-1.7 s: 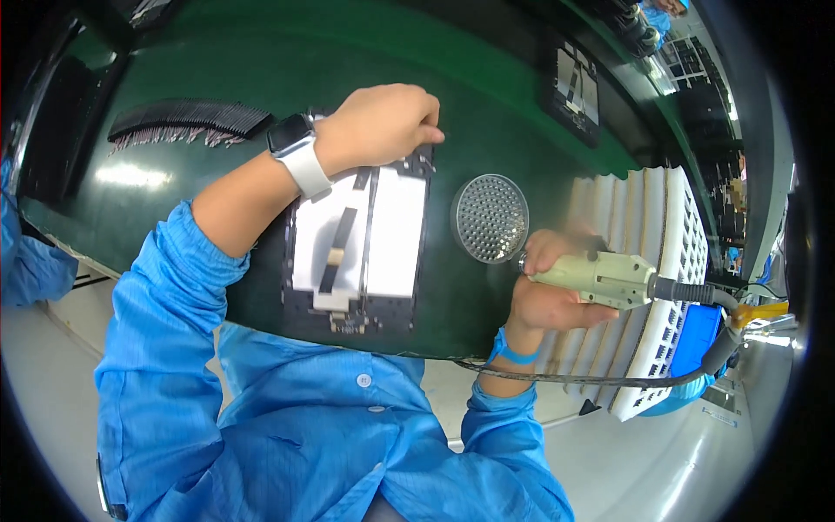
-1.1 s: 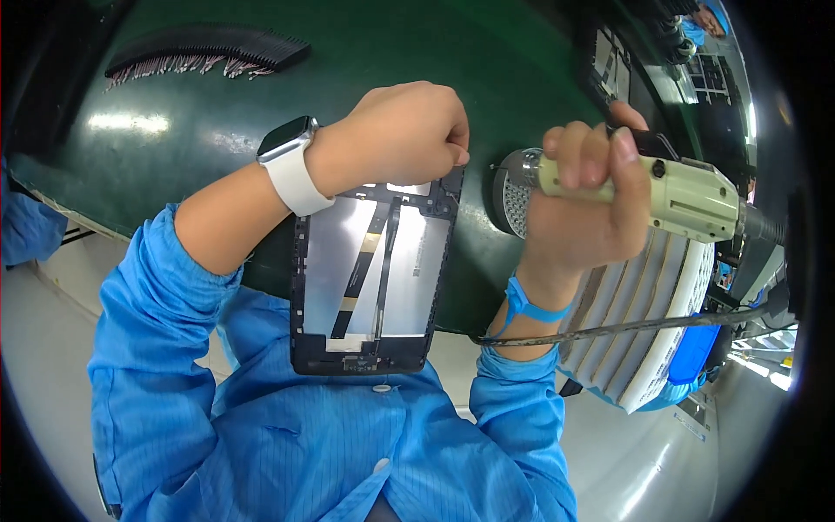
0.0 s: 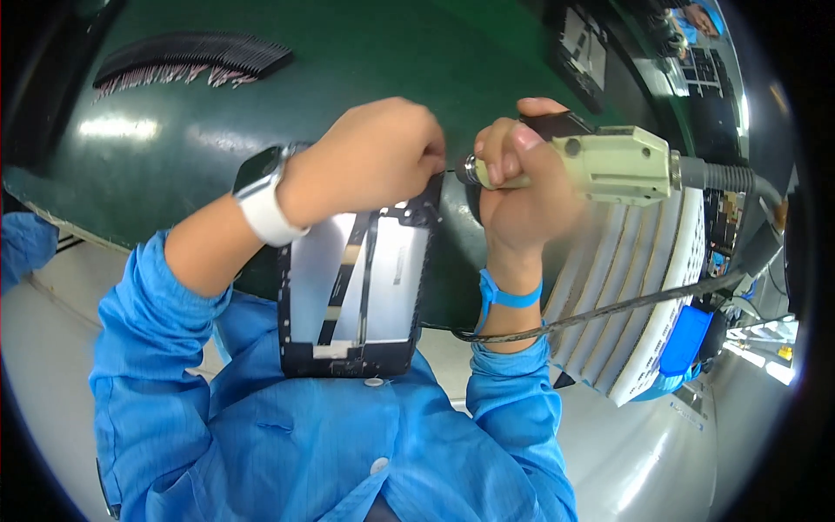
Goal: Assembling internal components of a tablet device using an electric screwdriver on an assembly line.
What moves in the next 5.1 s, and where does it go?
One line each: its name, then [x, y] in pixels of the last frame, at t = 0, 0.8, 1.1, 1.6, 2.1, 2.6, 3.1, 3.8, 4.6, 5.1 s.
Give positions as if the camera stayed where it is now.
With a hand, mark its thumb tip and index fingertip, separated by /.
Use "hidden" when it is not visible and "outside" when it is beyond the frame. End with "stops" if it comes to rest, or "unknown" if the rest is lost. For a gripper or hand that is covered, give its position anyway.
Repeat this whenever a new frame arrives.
pale green electric screwdriver: [600, 167] [611, 253] [609, 252] [629, 267] [562, 257] [538, 282] [629, 270] [604, 244] [580, 227] [616, 232]
open black tablet with silver panel: [357, 268] [354, 275] [344, 267] [347, 277] [349, 284] [345, 288] [331, 291] [354, 95] outside outside
open black tablet with silver panel: [582, 55] [582, 55] [582, 55] [582, 55] [582, 55] [582, 55] [582, 55] [582, 55] outside [534, 28]
left hand: [429, 163]/[427, 159] [433, 220]/[438, 199] [425, 192]/[424, 179] [434, 186]/[434, 166] [434, 188]/[430, 168] [434, 187]/[427, 162] [337, 214]/[310, 192] [276, 116]/[252, 34] outside outside
right hand: [522, 132]/[525, 105] [574, 227]/[584, 200] [569, 225]/[578, 201] [599, 244]/[609, 205] [500, 249]/[520, 183] [457, 255]/[490, 212] [567, 238]/[586, 190] [552, 200]/[574, 184] [535, 191]/[561, 177] [564, 185]/[587, 175]

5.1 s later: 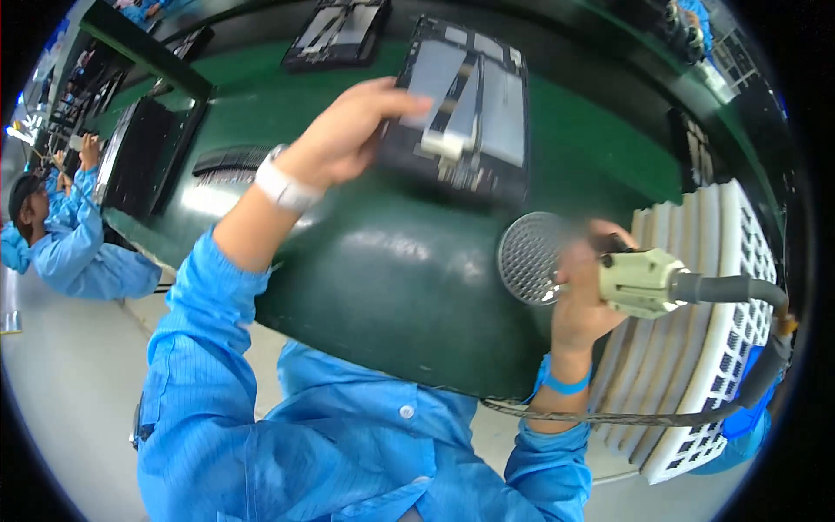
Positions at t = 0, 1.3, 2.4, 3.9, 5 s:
pale green electric screwdriver: [635, 282] [613, 304] [623, 322] [568, 204] [630, 294]
open black tablet with silver panel: [461, 111] [408, 243] [409, 249] [404, 316] [393, 312]
left hand: [425, 101]/[429, 98] [294, 162]/[301, 140] [469, 158]/[468, 144] [456, 225]/[459, 218] [453, 220]/[453, 215]
right hand: [569, 245]/[594, 228] [558, 274]/[571, 247] [563, 291]/[590, 262] [508, 183]/[510, 156] [588, 259]/[598, 216]

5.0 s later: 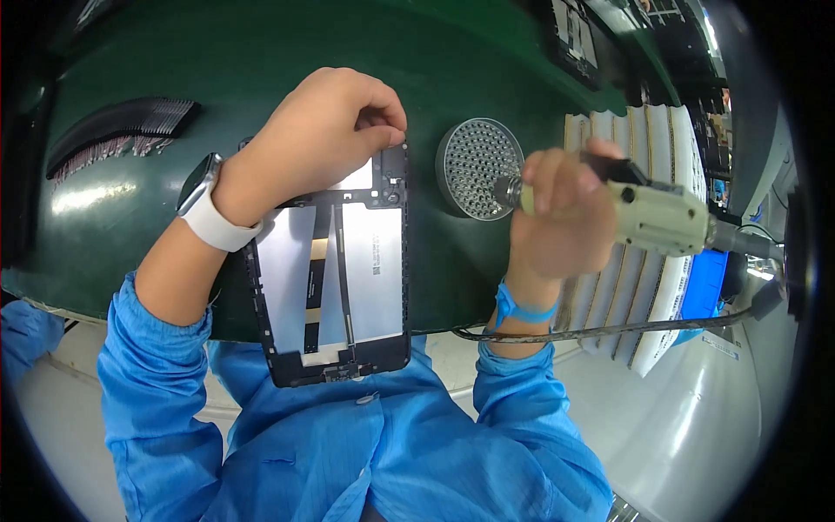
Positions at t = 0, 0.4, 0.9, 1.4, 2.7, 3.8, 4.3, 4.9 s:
pale green electric screwdriver: [637, 214] [604, 217] [599, 215] [598, 214] [555, 147] [629, 186] [628, 176] [635, 195]
left hand: [392, 133]/[390, 126] [392, 134]/[391, 128] [395, 135]/[393, 128] [394, 132]/[393, 126] [398, 132]/[398, 124] [370, 213]/[378, 174] [370, 212]/[382, 173] [360, 376]/[378, 329]
right hand: [589, 175]/[593, 130] [540, 189]/[553, 152] [528, 185]/[544, 158] [529, 182]/[539, 153] [476, 122]/[469, 75] [581, 147]/[584, 115] [577, 143]/[580, 114] [588, 159]/[592, 132]

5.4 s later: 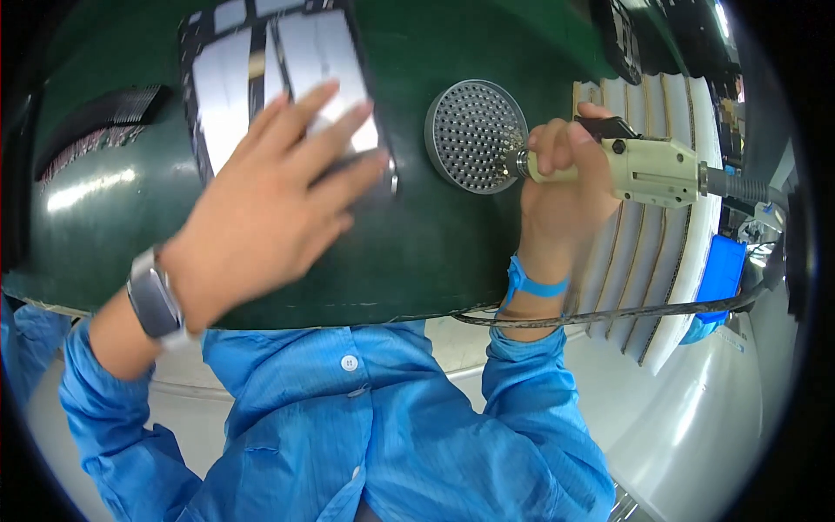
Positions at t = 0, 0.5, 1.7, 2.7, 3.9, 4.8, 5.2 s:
pale green electric screwdriver: [633, 170] [629, 166] [634, 208] [640, 208] [648, 227] [608, 63] [575, 54]
open black tablet with silver panel: hidden hidden outside [328, 104] [324, 117] [321, 238] [320, 240]
left hand: [325, 222]/[372, 160] outside outside [159, 94]/[167, 63] outside [381, 98]/[373, 90] [382, 99]/[377, 89]
right hand: [579, 131]/[581, 105] [566, 126]/[573, 106] [571, 165]/[596, 138] [575, 168]/[596, 132] [573, 176]/[596, 145] [515, 18]/outside [470, 20]/[462, 0]

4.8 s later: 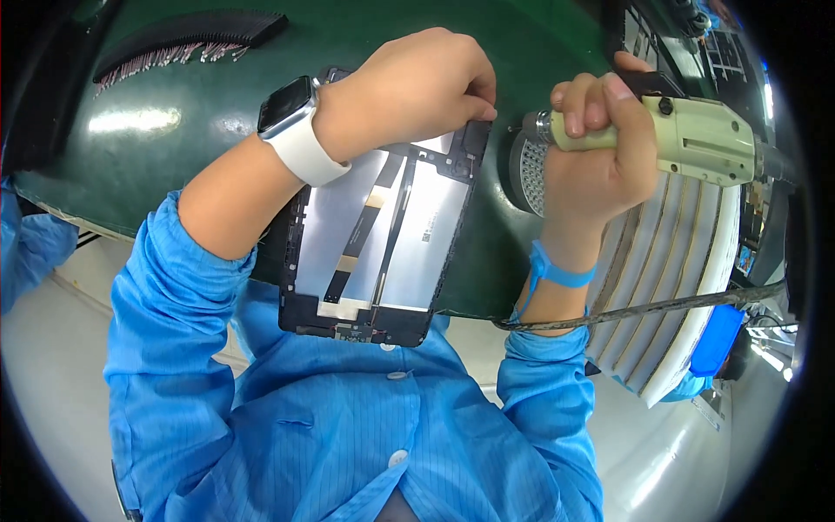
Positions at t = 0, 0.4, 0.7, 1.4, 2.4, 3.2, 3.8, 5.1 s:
pale green electric screwdriver: [672, 137] [653, 125] [649, 123] [683, 239] [677, 214] [671, 212] [681, 216] [696, 233]
open black tablet with silver panel: [378, 219] [376, 219] [376, 220] [380, 216] [381, 212] [384, 213] [386, 212] [398, 214]
left hand: [478, 108]/[472, 99] [479, 110]/[475, 100] [478, 109]/[476, 100] [471, 102]/[471, 94] [474, 99]/[476, 94] [477, 101]/[475, 95] [477, 99]/[478, 94] [555, 161]/[569, 137]
right hand: [618, 85]/[612, 62] [587, 75]/[583, 57] [571, 74]/[575, 57] [650, 192]/[655, 161] [644, 170]/[650, 151] [639, 170]/[643, 154] [651, 173]/[654, 153] [678, 206]/[677, 160]

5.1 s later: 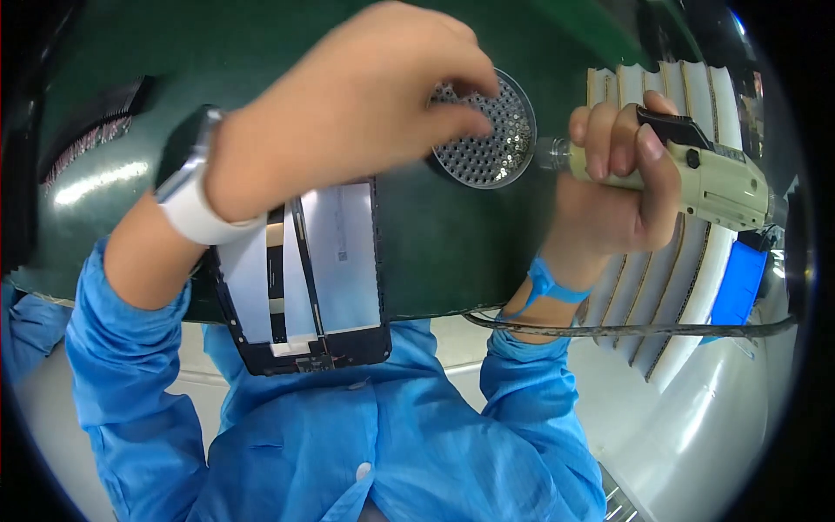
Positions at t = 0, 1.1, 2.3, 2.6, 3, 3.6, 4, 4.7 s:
pale green electric screwdriver: [689, 177] [646, 146] [654, 154] [697, 152] [546, 58] [573, 89] [558, 91] [569, 93]
left hand: [473, 125]/[485, 90] [321, 88]/[326, 68] [336, 95]/[338, 72] [343, 99]/[335, 80] [351, 104]/[344, 92] [351, 159]/[355, 136] [352, 155]/[355, 138] [348, 164]/[375, 109]
right hand: [656, 144]/[642, 82] [580, 105]/[580, 71] [586, 111]/[587, 76] [634, 90]/outside [419, 51]/outside [450, 68]/outside [437, 77]/outside [444, 75]/outside

